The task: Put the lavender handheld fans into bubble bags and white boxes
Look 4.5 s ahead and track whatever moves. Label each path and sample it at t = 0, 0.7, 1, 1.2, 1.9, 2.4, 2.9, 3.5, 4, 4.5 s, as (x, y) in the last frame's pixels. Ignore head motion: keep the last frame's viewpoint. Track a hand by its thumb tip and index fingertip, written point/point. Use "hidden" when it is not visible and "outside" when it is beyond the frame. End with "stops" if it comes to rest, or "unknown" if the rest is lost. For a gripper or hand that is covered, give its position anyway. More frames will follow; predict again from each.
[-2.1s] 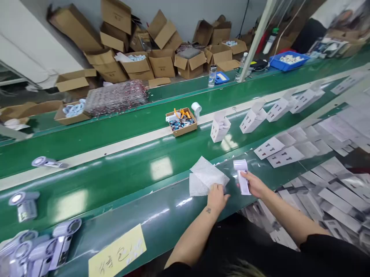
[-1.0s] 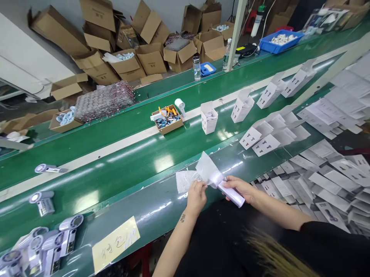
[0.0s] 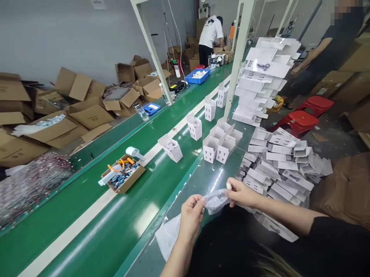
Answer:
lavender handheld fan: (217, 201) (218, 191) (204, 192) (203, 182) (195, 207) (193, 192) hidden hidden hidden hidden
clear bubble bag: (214, 202) (216, 191) (202, 192) (201, 182) (192, 207) (192, 191) hidden hidden hidden hidden
clear bubble bag: (168, 237) (168, 237) (168, 237) (168, 237) (168, 237) (168, 237) (178, 230) (184, 229) (180, 276) outside
small white product box: (224, 150) (225, 147) (227, 148) (209, 165) (200, 202) (193, 189) (159, 164) (157, 162) (157, 162) hidden
left hand: (203, 197)/(203, 201) (211, 184)/(208, 183) (193, 184)/(190, 186) (191, 179)/(188, 179) (183, 214)/(183, 211) (203, 208)/(198, 195) (169, 241)/(173, 240) (169, 247)/(169, 253) outside outside
right hand: (223, 193)/(226, 188) (231, 140)/(234, 139) (233, 147)/(234, 148) (221, 175)/(218, 172) (207, 214)/(199, 195) (203, 200)/(195, 187) (164, 166)/(159, 156) (188, 218)/(186, 214) (169, 274)/(170, 265) outside

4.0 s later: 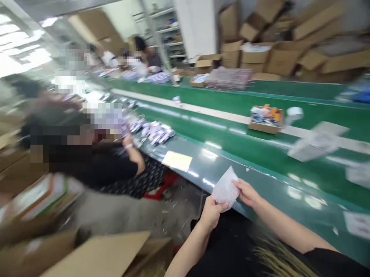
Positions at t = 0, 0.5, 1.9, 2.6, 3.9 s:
clear bubble bag: (225, 189) (179, 244) outside hidden hidden
left hand: (230, 203)/(227, 193) outside outside outside outside
right hand: (233, 182)/(233, 181) (167, 236)/(169, 227) outside outside outside

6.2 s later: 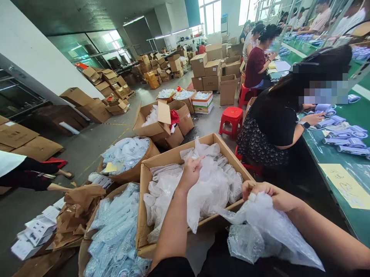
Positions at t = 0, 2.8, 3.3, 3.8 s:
bunch of bubble bags: (266, 231) hidden (244, 227) (252, 221)
left hand: (203, 166)/(205, 162) (154, 198)/(151, 197) (195, 211)/(197, 207) (187, 217)/(188, 219)

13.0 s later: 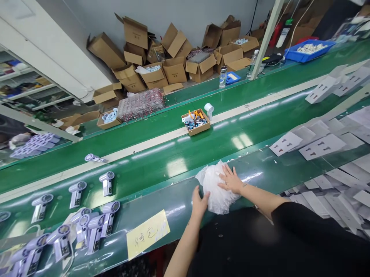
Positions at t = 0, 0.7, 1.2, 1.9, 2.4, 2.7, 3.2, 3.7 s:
bunch of bubble bags: (218, 187) (211, 184) (218, 188) (220, 190) stops
clear bubble bag: hidden hidden hidden (199, 189) (193, 192) (188, 185) (225, 180) (233, 179)
right hand: (216, 184)/(214, 173) (216, 188)/(211, 178) (222, 193)/(218, 180) (217, 197)/(214, 182) (210, 194)/(214, 178) (209, 191)/(214, 177) (229, 167)/(223, 172) (231, 160)/(229, 159)

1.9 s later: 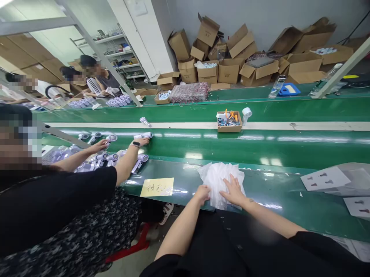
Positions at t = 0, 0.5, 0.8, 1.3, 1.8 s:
clear bubble bag: (206, 177) (201, 177) (199, 169) (233, 178) (242, 183)
left hand: (212, 185)/(212, 187) (203, 179)/(200, 177) (198, 179)/(197, 182) (225, 181)/(226, 187) (237, 191)/(233, 193)
right hand: (219, 191)/(223, 179) (214, 186)/(224, 176) (215, 183)/(224, 176) (242, 169)/(234, 172) (248, 166)/(246, 165)

